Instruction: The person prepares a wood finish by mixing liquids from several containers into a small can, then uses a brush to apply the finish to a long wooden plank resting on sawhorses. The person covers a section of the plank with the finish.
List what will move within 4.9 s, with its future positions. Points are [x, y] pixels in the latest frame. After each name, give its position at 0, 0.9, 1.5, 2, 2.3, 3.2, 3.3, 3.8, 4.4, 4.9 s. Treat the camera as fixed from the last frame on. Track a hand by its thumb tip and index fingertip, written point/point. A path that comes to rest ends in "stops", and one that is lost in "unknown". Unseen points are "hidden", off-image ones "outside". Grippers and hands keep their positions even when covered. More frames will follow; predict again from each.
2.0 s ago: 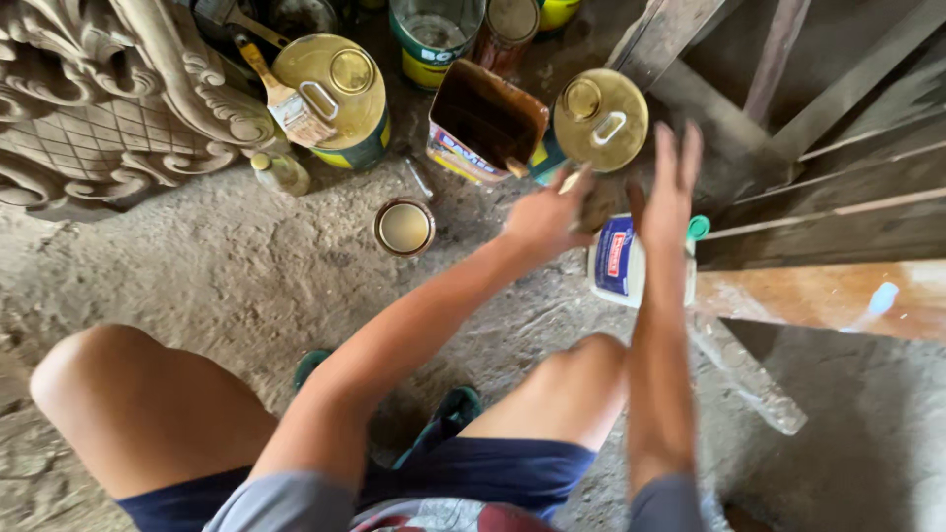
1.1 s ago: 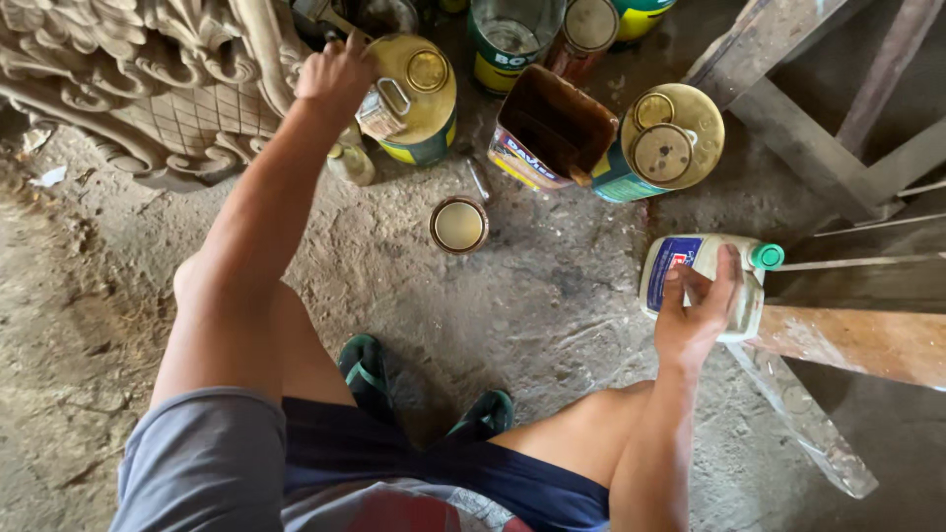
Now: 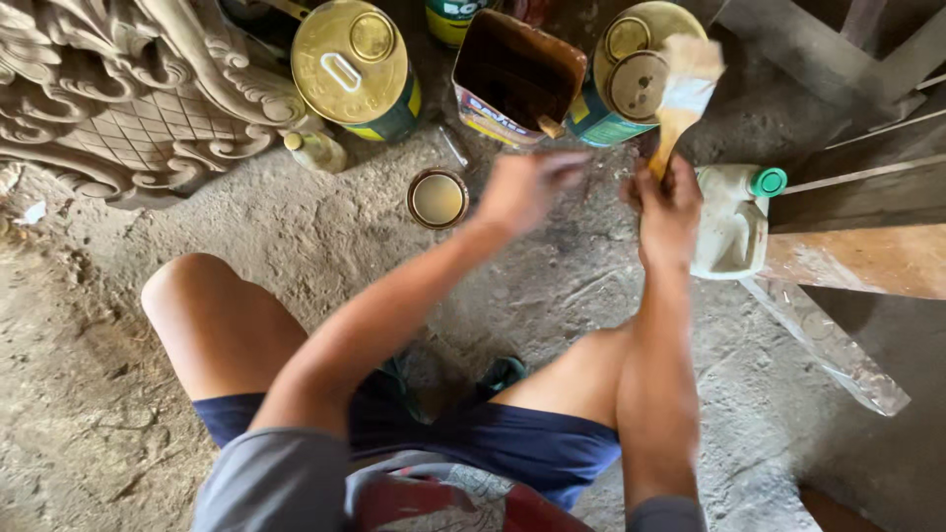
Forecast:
paintbrush with yellow handle: [678, 108] [656, 102] stops
large green and yellow can with gold top: [355, 71] [367, 81] [353, 79] [329, 65] [428, 221] [489, 288] [488, 288] [491, 287] [470, 257] [453, 252]
small round gold cap: [371, 35] [371, 35] [375, 82] [364, 82] [473, 231] [519, 286] [519, 287] [549, 283] [593, 328] [633, 321]
left hand: [574, 179]/[573, 158] [322, 115]/[354, 87] [274, 94]/[335, 76] [203, 67]/[305, 49] [338, 233]/[428, 225] [492, 320]/[497, 313] [491, 320]/[494, 314] [484, 317]/[498, 308] [515, 319]/[506, 268] [511, 289]/[500, 243]
right hand: [644, 176]/[652, 163] [661, 166]/[700, 154] [688, 203]/[731, 189] [711, 206]/[746, 188] [629, 276]/[660, 245] [531, 298]/[526, 272] [530, 296]/[525, 273] [551, 294]/[568, 260] [618, 329]/[598, 323] [656, 319]/[634, 314]

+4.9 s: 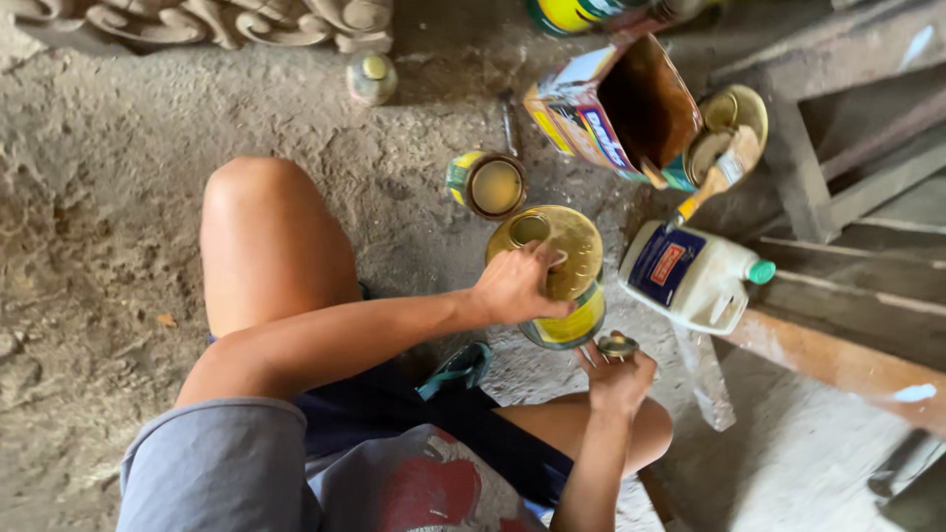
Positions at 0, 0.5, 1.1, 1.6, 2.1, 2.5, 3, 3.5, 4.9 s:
large green and yellow can with gold top: [548, 270] [561, 266] [564, 269] [555, 262] [545, 285] [525, 291] [529, 292] [642, 303] [478, 32]
small round gold cap: [616, 344] [654, 345] [660, 351] [645, 342] [604, 311] [558, 282] [561, 290] [614, 226] outside
left hand: [569, 310]/[554, 257] [575, 285]/[553, 245] [570, 275]/[546, 249] [575, 294]/[558, 246] [523, 333]/[555, 307] [523, 324]/[536, 316] [527, 329]/[536, 325] [574, 384]/[613, 303] [460, 88]/[457, 20]
right hand: [639, 349]/[617, 338] [676, 351]/[657, 330] [682, 358]/[664, 337] [664, 345]/[643, 330] [599, 323]/[633, 299] [554, 304]/[562, 272] [560, 297]/[560, 286] [721, 293]/[731, 282] [679, 213]/[681, 228]

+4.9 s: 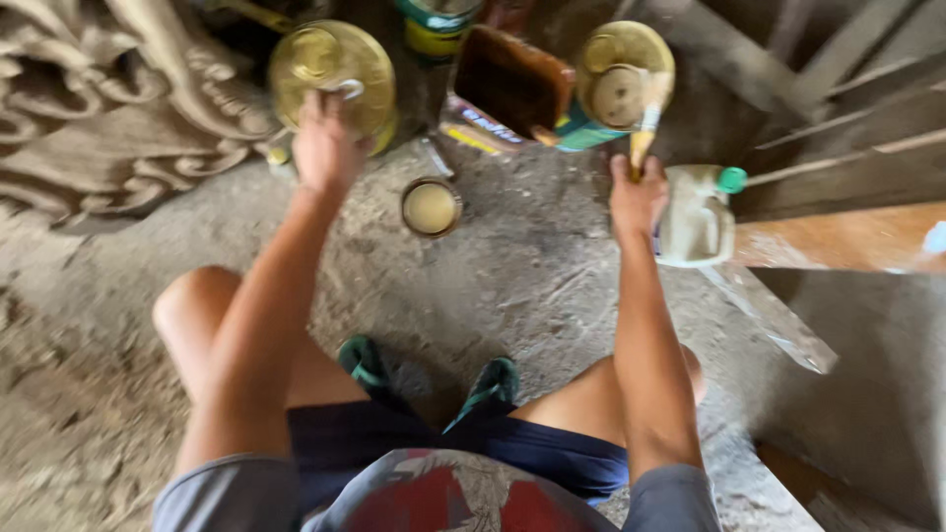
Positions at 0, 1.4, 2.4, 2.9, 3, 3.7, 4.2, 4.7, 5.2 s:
paintbrush with yellow handle: [646, 126] [641, 168] outside outside outside outside outside outside outside
large green and yellow can with gold top: [334, 89] [387, 103] [387, 103] hidden hidden hidden hidden hidden hidden
small open can of finish: [430, 205] [436, 238] outside hidden hidden outside outside outside outside
left hand: [370, 138]/[338, 88] [474, 260]/[438, 209] outside unknown
right hand: [623, 159]/[636, 172] [628, 203]/[623, 201] outside outside outside outside outside outside outside

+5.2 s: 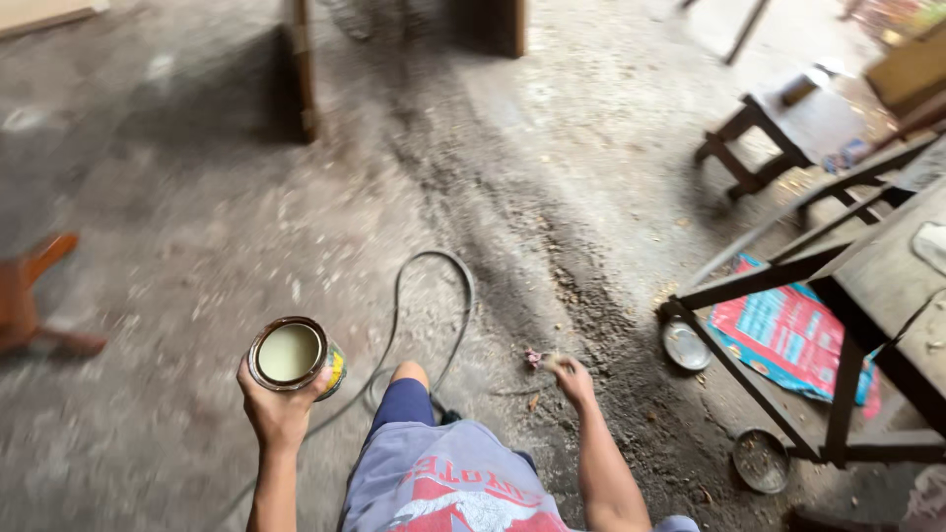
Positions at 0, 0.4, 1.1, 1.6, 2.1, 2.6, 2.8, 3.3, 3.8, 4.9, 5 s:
paintbrush with yellow handle: [557, 365] [587, 279] [619, 160] outside outside outside outside outside outside outside outside
small open can of finish: [294, 356] [392, 167] outside outside outside outside outside outside outside outside outside
left hand: [330, 369]/[264, 346] [415, 187]/[370, 152] outside outside outside outside outside outside outside outside outside
right hand: [543, 360]/[549, 359] [570, 276]/[582, 273] [623, 145]/[622, 159] outside outside outside outside outside outside outside outside

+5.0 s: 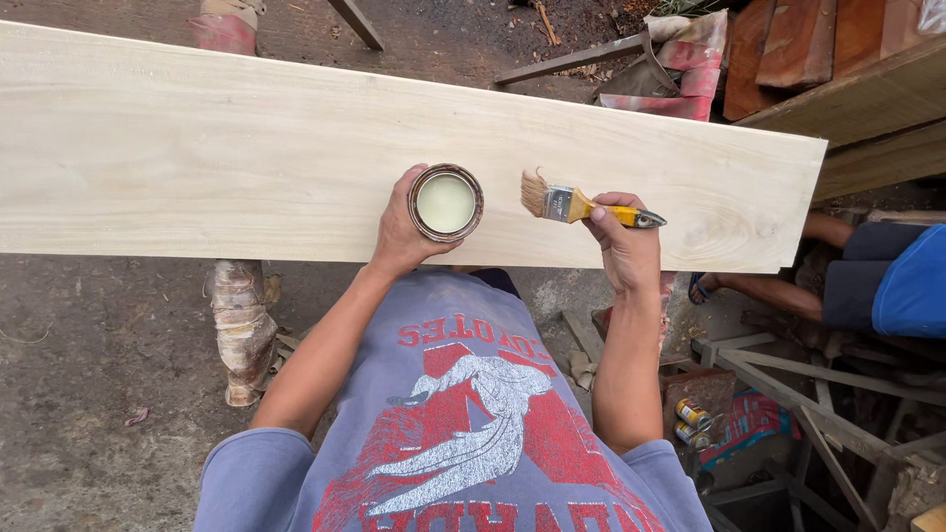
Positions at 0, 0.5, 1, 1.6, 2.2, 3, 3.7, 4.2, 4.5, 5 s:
paintbrush with yellow handle: [581, 207] [483, 209] [469, 196] [461, 207] [469, 201] [470, 197] [460, 201] [461, 196] [450, 212] [487, 196]
left hand: [462, 242]/[419, 169] [458, 249]/[417, 168] [341, 275]/[336, 268] [372, 254]/[365, 237] [378, 248]/[372, 237] [455, 236]/[414, 177] stops
right hand: [601, 206]/[605, 199] [483, 203]/[493, 201] [464, 196]/[476, 190] [450, 205]/[460, 195] [467, 196]/[475, 183] [468, 190]/[480, 188] [456, 198]/[469, 199] [446, 201]/[459, 193] [440, 211]/[448, 197] [481, 189]/[495, 193]

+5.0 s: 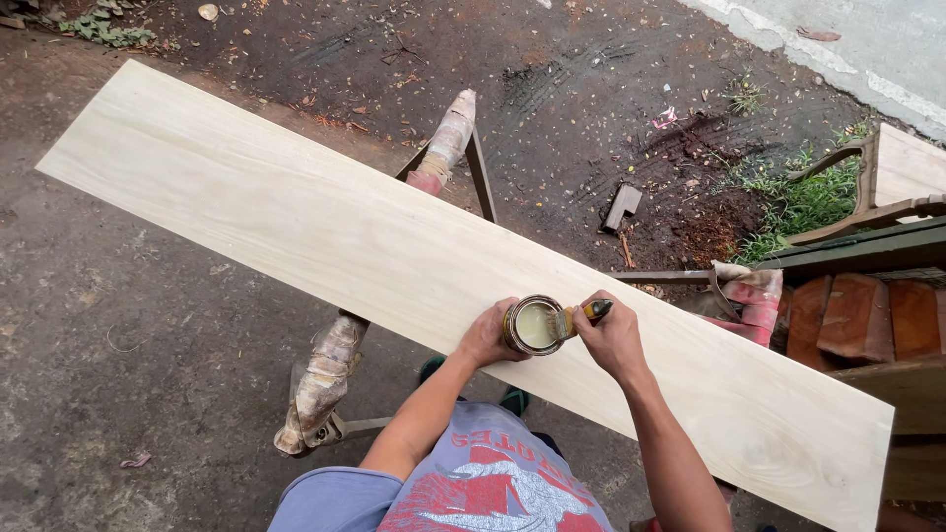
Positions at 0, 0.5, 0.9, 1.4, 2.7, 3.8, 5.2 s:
right hand: [574, 309]/[583, 316] [580, 312]/[592, 315] [578, 321]/[591, 320] [569, 326]/[582, 324] [560, 318]/[573, 314] [548, 319]/[559, 320] [564, 308]/[579, 313]

